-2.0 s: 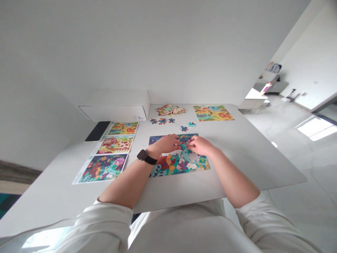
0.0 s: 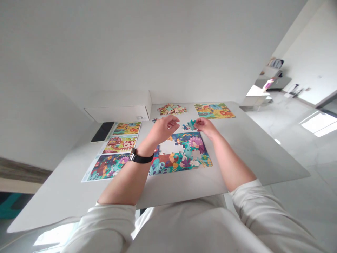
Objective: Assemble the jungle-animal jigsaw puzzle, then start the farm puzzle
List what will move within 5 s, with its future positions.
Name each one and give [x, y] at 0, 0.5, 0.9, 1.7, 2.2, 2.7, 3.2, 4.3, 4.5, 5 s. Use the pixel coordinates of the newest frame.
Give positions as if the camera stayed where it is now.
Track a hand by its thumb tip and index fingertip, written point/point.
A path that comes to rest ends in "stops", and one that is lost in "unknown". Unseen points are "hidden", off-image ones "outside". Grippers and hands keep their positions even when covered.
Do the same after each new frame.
teal jigsaw piece: [192, 124] [184, 139] [185, 142] [190, 150] [192, 151] [193, 153] [193, 152] [190, 155] stops
left hand: [178, 126]/[178, 124] [181, 141]/[178, 140] [181, 143]/[178, 144] [186, 153]/[186, 154] [187, 158]/[190, 156] [189, 164]/[193, 157] [189, 164]/[193, 158] [163, 129]/[166, 139] [154, 128]/[157, 132] [150, 126]/[153, 131]
right hand: [192, 126]/[196, 123] [185, 141]/[188, 138] [187, 142]/[188, 139] [195, 152]/[193, 148] [198, 153]/[196, 151] [197, 153]/[195, 151] [198, 154]/[197, 151] [194, 132]/[193, 131] [188, 130]/[189, 126] [187, 132]/[188, 126]

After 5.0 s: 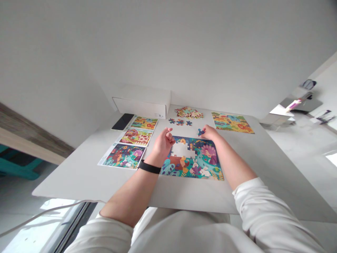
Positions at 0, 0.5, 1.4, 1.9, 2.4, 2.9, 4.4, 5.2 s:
dark blue jigsaw piece: [201, 132] [197, 135] [192, 143] [192, 142] [191, 144] [190, 147] [192, 149] [190, 152]
left hand: [170, 126]/[171, 130] [181, 133]/[178, 135] [191, 146]/[188, 146] [191, 144]/[187, 145] [191, 146]/[188, 142] [189, 152]/[190, 148] [190, 157]/[193, 154] [189, 162]/[193, 159]
right hand: [200, 138]/[202, 132] [198, 137]/[199, 136] [195, 143]/[195, 142] [194, 145]/[195, 144] [195, 145]/[194, 143] [193, 148]/[193, 146] [193, 153]/[194, 150] [194, 154]/[196, 152]

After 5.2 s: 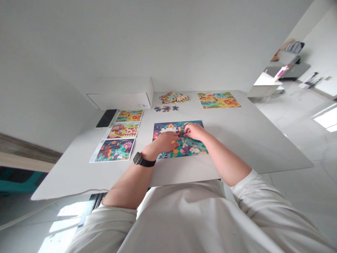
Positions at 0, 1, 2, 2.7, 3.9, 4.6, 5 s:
dark blue jigsaw piece: [180, 136] [182, 129] stops
navy patterned jigsaw piece: [157, 109] [157, 109] hidden [158, 109] [172, 106] [174, 103] [173, 108]
partly assembled dark jungle puzzle: [180, 138] [180, 138] [182, 131] stops
left hand: [178, 145]/[182, 141] [163, 154]/[167, 142] [164, 116]/[163, 111] [159, 112]/[157, 106] [171, 107]/[172, 105] [173, 106]/[171, 106] [170, 111]/[170, 112]
right hand: [183, 136]/[185, 135] [197, 160]/[189, 145] [196, 131]/[192, 126] [183, 105]/[181, 101] [175, 114]/[170, 106] [176, 109]/[177, 107] [176, 112]/[175, 111]

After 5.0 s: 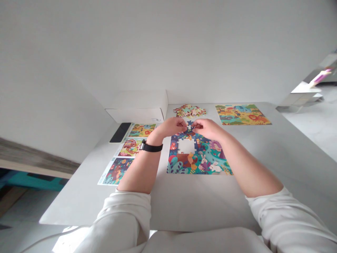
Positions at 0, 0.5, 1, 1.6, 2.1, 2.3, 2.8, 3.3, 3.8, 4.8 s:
navy patterned jigsaw piece: [190, 126] [185, 138] [184, 141] [183, 145] [182, 146] [182, 146] [182, 146] [182, 147] [183, 147] [183, 143]
left hand: [186, 130]/[186, 130] [179, 137]/[182, 139] [178, 140]/[181, 142] [177, 145]/[180, 146] [177, 145]/[179, 147] [176, 145]/[179, 147] [177, 146]/[179, 147] [177, 147]/[179, 147] [179, 151]/[180, 147] [179, 139]/[180, 140]
right hand: [193, 131]/[192, 129] [189, 139]/[189, 137] [188, 141]/[187, 140] [186, 147]/[185, 146] [186, 147]/[184, 147] [185, 148]/[184, 147] [185, 149]/[184, 148] [185, 149]/[184, 148] [185, 151]/[184, 148] [184, 143]/[185, 142]

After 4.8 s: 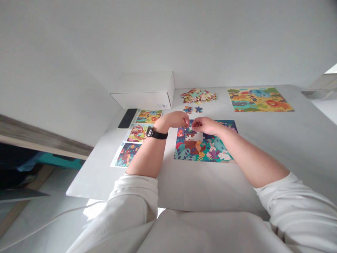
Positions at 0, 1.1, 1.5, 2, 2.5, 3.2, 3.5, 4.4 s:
orange and blue jigsaw piece: [188, 110] [188, 110] [188, 110] [188, 110] [188, 110] [188, 109] [187, 111] [199, 103]
left hand: [186, 126]/[188, 127] [184, 128]/[185, 126] [185, 131]/[185, 126] [187, 142]/[187, 126] [185, 139]/[185, 126] [186, 115]/[188, 113] [184, 116]/[185, 113] [197, 107]/[194, 101]
right hand: [192, 130]/[192, 129] [192, 126]/[192, 126] [193, 132]/[192, 126] [193, 132]/[192, 127] [192, 132]/[192, 127] [192, 132]/[191, 127] [192, 132]/[191, 127] [197, 106]/[197, 106]

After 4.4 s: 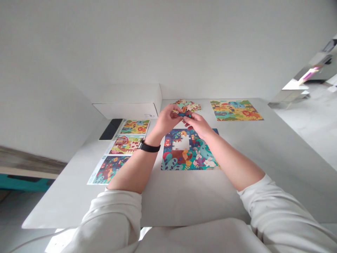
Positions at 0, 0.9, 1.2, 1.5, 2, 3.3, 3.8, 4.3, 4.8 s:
orange and blue jigsaw piece: [184, 115] [180, 133] [182, 136] stops
left hand: [182, 118]/[180, 112] [179, 128]/[181, 128] [179, 135]/[181, 136] [180, 138]/[179, 140] [182, 141]/[179, 143] [181, 148]/[181, 141] [181, 142]/[178, 141] [171, 124]/[172, 119] [172, 124]/[175, 124]
right hand: [182, 117]/[183, 117] [184, 132]/[185, 133] [185, 135]/[185, 135] [187, 141]/[186, 140] [188, 145]/[187, 143] [190, 148]/[191, 141] [189, 146]/[191, 142] [187, 144]/[192, 144] [186, 144]/[193, 144]

